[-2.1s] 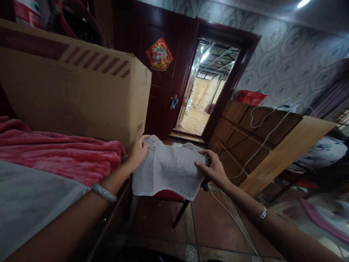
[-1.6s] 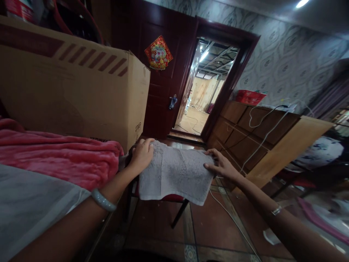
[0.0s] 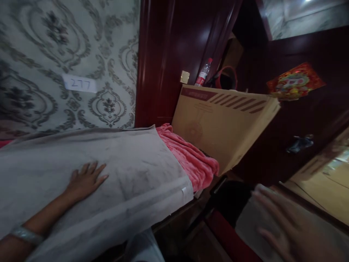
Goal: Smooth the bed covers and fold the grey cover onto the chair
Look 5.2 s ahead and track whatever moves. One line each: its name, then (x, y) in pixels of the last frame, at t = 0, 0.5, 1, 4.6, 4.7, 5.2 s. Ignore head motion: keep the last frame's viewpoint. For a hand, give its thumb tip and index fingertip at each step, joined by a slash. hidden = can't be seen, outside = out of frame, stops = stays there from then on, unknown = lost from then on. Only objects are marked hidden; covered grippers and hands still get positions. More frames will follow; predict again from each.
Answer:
large grey bed cover: (93, 182) (93, 182) (93, 182) hidden (72, 195) (72, 195)
right hand: (259, 226)/(252, 196) (127, 178)/(126, 168) (129, 181)/(129, 171) (115, 240)/(97, 234) (117, 239)/(98, 235) (116, 243)/(101, 239)

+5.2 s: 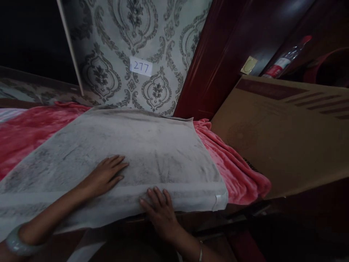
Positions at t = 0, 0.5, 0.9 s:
left hand: (122, 175)/(127, 164) (126, 177)/(131, 169) (133, 209)/(144, 191)
right hand: (149, 210)/(140, 201) (151, 208)/(141, 201) (159, 206)/(147, 200)

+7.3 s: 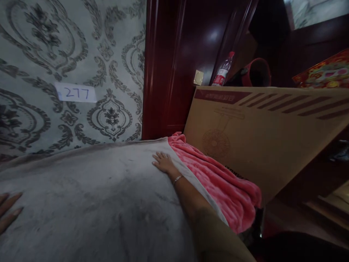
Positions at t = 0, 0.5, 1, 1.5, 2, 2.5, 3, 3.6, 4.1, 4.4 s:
large grey bed cover: (93, 204) (93, 204) (93, 204) (93, 204) (103, 203) (102, 204) (100, 209) stops
right hand: (153, 162)/(152, 156) (164, 154)/(164, 150) (160, 154)/(161, 151) (129, 169)/(129, 162) (150, 156)/(152, 150) (144, 160)/(144, 154) (123, 173)/(120, 164) (147, 157)/(150, 153) (145, 162)/(148, 158) (165, 182)/(166, 172)

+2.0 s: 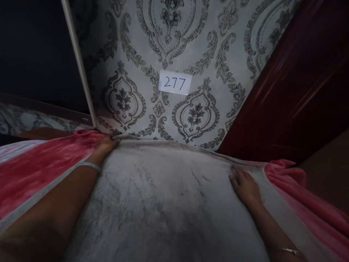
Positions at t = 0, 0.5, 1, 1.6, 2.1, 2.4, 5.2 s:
large grey bed cover: (166, 207) (162, 201) (161, 207) (161, 207) (161, 207) (161, 207) (154, 210)
left hand: (119, 140)/(115, 139) (117, 134)/(114, 134) (177, 179)/(182, 168) (137, 153)/(141, 148) (114, 193)/(120, 174) (95, 217)/(104, 189) (170, 217)/(171, 193)
right hand: (229, 174)/(230, 166) (218, 175)/(216, 166) (195, 185)/(191, 169) (224, 175)/(225, 167) (224, 182)/(224, 175) (266, 245)/(260, 220) (327, 232)/(327, 235)

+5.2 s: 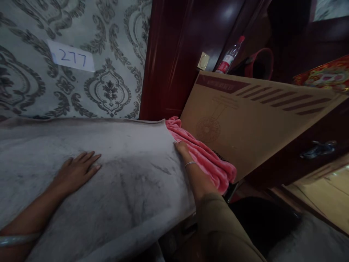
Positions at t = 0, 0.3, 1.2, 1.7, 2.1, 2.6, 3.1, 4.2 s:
large grey bed cover: (90, 178) (95, 176) (69, 201) stops
left hand: (97, 165)/(98, 155) (99, 166)/(97, 155) (100, 167)/(96, 155) (99, 168)/(96, 155) (102, 169)/(98, 157) outside (64, 158)/(65, 148) outside
right hand: (176, 142)/(178, 144) (175, 141)/(176, 143) (145, 142)/(146, 137) (151, 139)/(153, 135) (134, 156)/(135, 148) stops

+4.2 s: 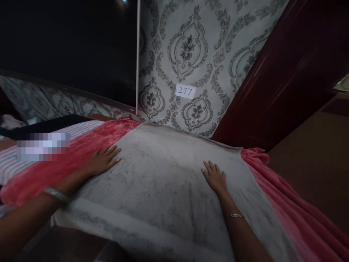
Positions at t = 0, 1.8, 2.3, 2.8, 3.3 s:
right hand: (203, 170)/(204, 162) (244, 208)/(248, 196) (245, 186)/(247, 178) (258, 215)/(267, 207) outside/(307, 258)

